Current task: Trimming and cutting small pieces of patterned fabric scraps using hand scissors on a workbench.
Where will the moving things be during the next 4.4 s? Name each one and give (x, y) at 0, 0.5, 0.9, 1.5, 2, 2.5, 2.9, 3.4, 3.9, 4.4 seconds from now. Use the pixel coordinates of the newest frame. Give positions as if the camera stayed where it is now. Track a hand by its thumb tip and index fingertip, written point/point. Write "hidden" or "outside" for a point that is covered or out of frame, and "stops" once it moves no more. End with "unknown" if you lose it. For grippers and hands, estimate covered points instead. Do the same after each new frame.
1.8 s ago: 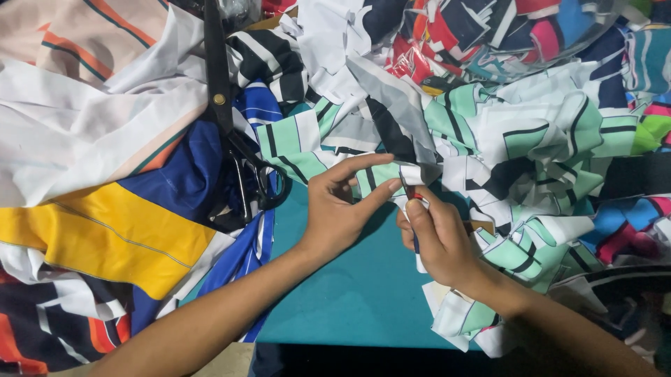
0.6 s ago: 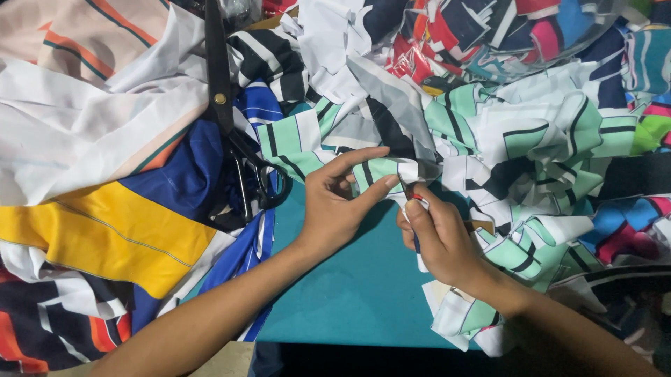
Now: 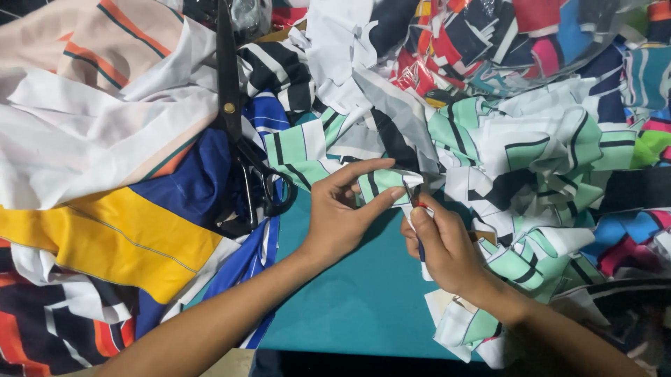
small thread snips with fabric-wrapped handle: (415, 213) (428, 213) (465, 186) (463, 198) (446, 186) (430, 214) (405, 201) (439, 188) (434, 192) (433, 200)
mint green, white and black striped fabric strip: (311, 171) (308, 169) (326, 183) (361, 200) (357, 193) (355, 236) (317, 272) (320, 255) (325, 253) (319, 255)
left hand: (403, 190)/(392, 158) (385, 171)/(380, 147) (406, 202)/(421, 164) (417, 199)/(420, 188) (389, 187)/(401, 183) (386, 241)/(395, 228) (362, 253)/(359, 224) (395, 202)/(407, 195) (397, 207)/(408, 195) (389, 207)/(406, 190)
right hand: (420, 208)/(407, 233) (431, 197)/(414, 223) (434, 180)/(440, 198) (441, 209)/(444, 207) (418, 200)/(424, 203) (405, 238)/(408, 227) (381, 224)/(383, 222) (414, 199)/(417, 189) (412, 208)/(418, 202) (420, 217)/(419, 205)

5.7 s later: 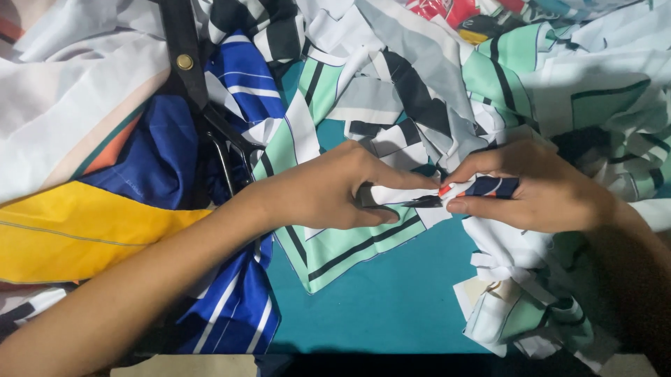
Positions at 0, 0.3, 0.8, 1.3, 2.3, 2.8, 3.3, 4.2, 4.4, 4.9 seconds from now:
left hand: (400, 225)/(443, 186) (399, 223)/(440, 190) (399, 217)/(448, 190) (414, 190)/(445, 174) (419, 198)/(424, 189) (421, 198)/(424, 187) (421, 192)/(425, 183) (426, 191)/(423, 190) stops

